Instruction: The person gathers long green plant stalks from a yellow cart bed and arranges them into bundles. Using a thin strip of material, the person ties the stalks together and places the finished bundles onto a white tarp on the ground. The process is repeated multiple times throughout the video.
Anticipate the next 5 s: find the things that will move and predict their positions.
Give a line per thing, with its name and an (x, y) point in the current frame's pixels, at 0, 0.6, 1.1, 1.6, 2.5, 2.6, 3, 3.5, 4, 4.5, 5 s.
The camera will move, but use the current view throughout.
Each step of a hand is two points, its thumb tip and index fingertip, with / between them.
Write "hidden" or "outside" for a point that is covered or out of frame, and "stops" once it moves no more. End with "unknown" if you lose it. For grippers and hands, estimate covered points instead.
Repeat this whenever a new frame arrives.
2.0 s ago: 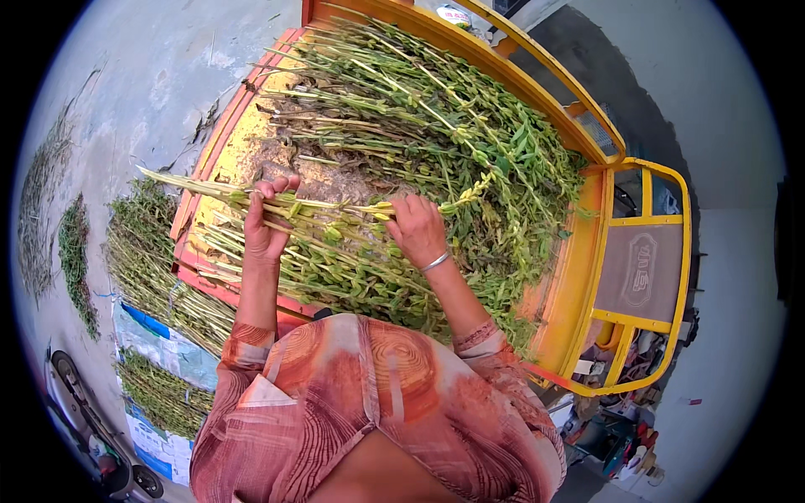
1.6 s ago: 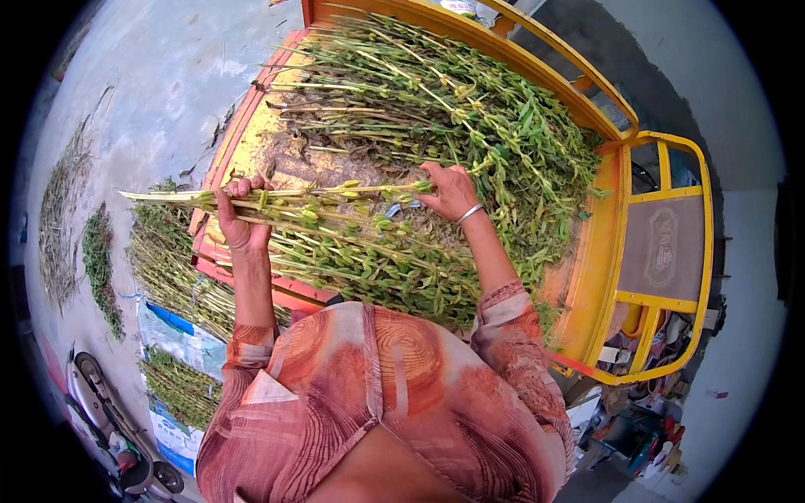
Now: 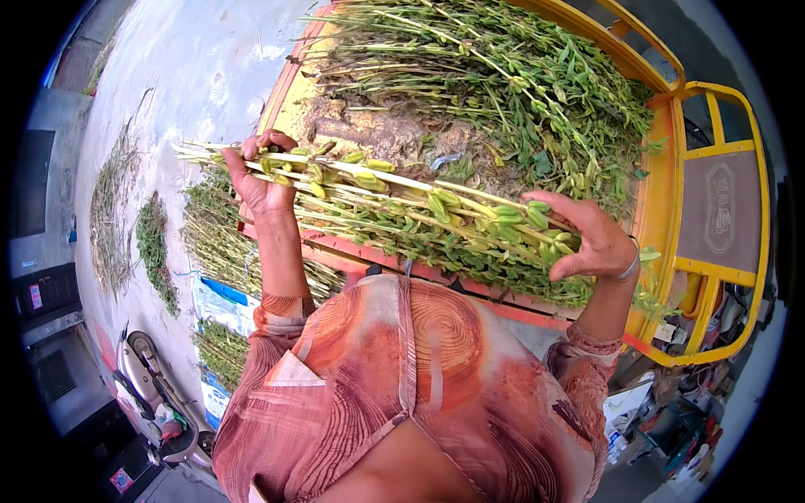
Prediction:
handful of pale green pod stalks: (396, 189) (385, 206) hidden hidden hidden hidden hidden hidden hidden hidden hidden
few long green stalks with a dark tip: hidden hidden hidden (470, 48) (477, 28) (479, 16) (418, 119) (371, 180) (396, 188) (410, 209) (415, 213)
left hand: (219, 151)/(245, 159) (313, 177)/(320, 182) (378, 230)/(386, 197) (382, 207)/(400, 184) (385, 204)/(398, 183) (387, 215)/(398, 179) (355, 120)/(352, 101) (335, 163)/(344, 155) (316, 177)/(342, 175) (290, 176)/(316, 185) (368, 220)/(341, 198)
right hand: (545, 271)/(526, 200) (465, 254)/(474, 198) (456, 251)/(451, 200) (463, 197)/(477, 162) (517, 75)/(523, 59) (520, 80)/(527, 63) (474, 167)/(482, 147) (458, 221)/(466, 194) (462, 213)/(469, 177) (470, 243)/(486, 222) (442, 243)/(458, 225)

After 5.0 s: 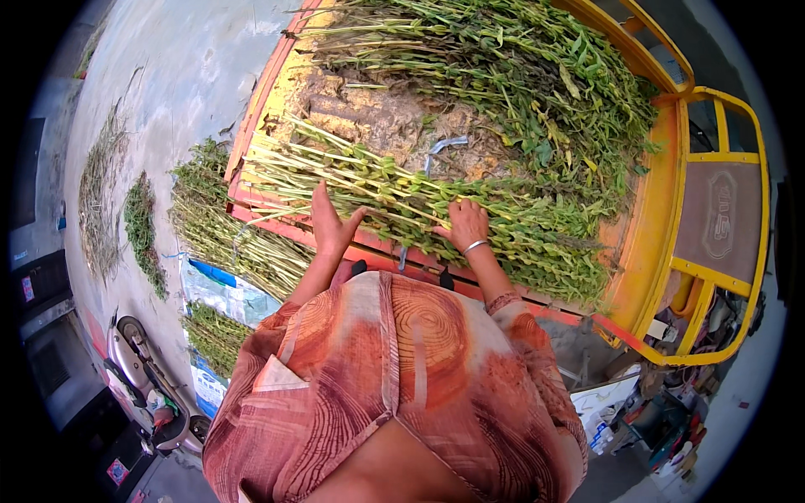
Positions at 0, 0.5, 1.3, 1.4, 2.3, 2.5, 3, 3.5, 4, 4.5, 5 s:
large bundle of green pod stalks: (413, 211) (413, 211) (413, 211) (413, 211) (427, 199) (422, 204) (422, 192) (416, 195) (418, 191) (417, 190) (421, 184)
thin blue-white tying strip: (438, 146) (434, 143) (442, 182) (441, 192) (429, 183) (425, 194) (421, 183) (419, 181) (418, 179) (420, 177) (422, 172)
left hand: (361, 205)/(331, 183) (381, 212)/(396, 184) (414, 249)/(406, 253) (412, 249)/(404, 257) (413, 216)/(409, 210) (411, 218)/(404, 215) (408, 206)/(404, 202) (411, 204)/(408, 207) (415, 200)/(410, 197) (408, 200)/(408, 197) (422, 200)/(422, 197)
right hand: (437, 229)/(454, 210) (456, 152)/(462, 138) (432, 180)/(436, 175) (425, 190)/(429, 184) (432, 196)/(434, 192) (426, 213)/(427, 213) (417, 212)/(413, 214) (409, 207)/(403, 215) (390, 246)/(395, 243) (409, 210)/(410, 212) (415, 206)/(413, 204)

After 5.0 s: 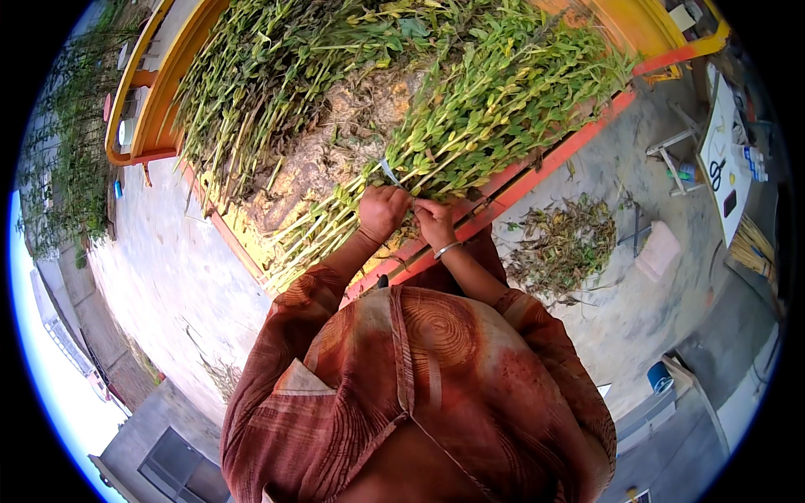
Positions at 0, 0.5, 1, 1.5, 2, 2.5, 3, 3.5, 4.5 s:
thin blue-white tying strip: (391, 174) (391, 179) (395, 181) (392, 174) (401, 176) (404, 197) (416, 203) stops
left hand: (407, 200)/(403, 200) (407, 205)/(403, 205) (393, 197)/(387, 195) (394, 193)/(391, 191) (393, 192)/(395, 185) (404, 199)/(404, 199) (411, 207)/(409, 200) (414, 210)/(412, 199) (410, 202)/(403, 201)
right hand: (414, 205)/(413, 205) (417, 202)/(419, 204) (419, 200)/(426, 206) (407, 189)/(411, 194) (409, 219)/(415, 202) (416, 222)/(422, 218) (427, 206)/(429, 209) (425, 201)/(425, 195) (418, 206)/(422, 204)

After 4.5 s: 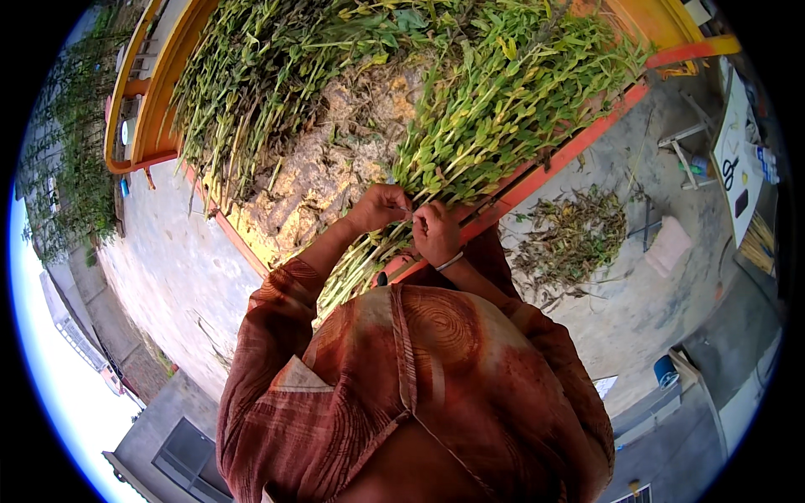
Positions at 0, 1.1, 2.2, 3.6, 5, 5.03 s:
large bundle of green pod stalks: (409, 199) (410, 196) (433, 207) (413, 362) (459, 393) (459, 393)
thin blue-white tying strip: (410, 211) (407, 198) (423, 210) (405, 410) (460, 424) (460, 424)
left hand: (408, 213)/(402, 212) (402, 212)/(398, 209) (406, 266)/(382, 205) (477, 463)/(464, 459) (456, 370)/(460, 366) (455, 363)/(459, 360)
right hand: (417, 217)/(421, 215) (417, 208)/(412, 203) (474, 202)/(444, 199) (402, 432)/(401, 416) (476, 321)/(478, 311) (480, 317)/(482, 307)

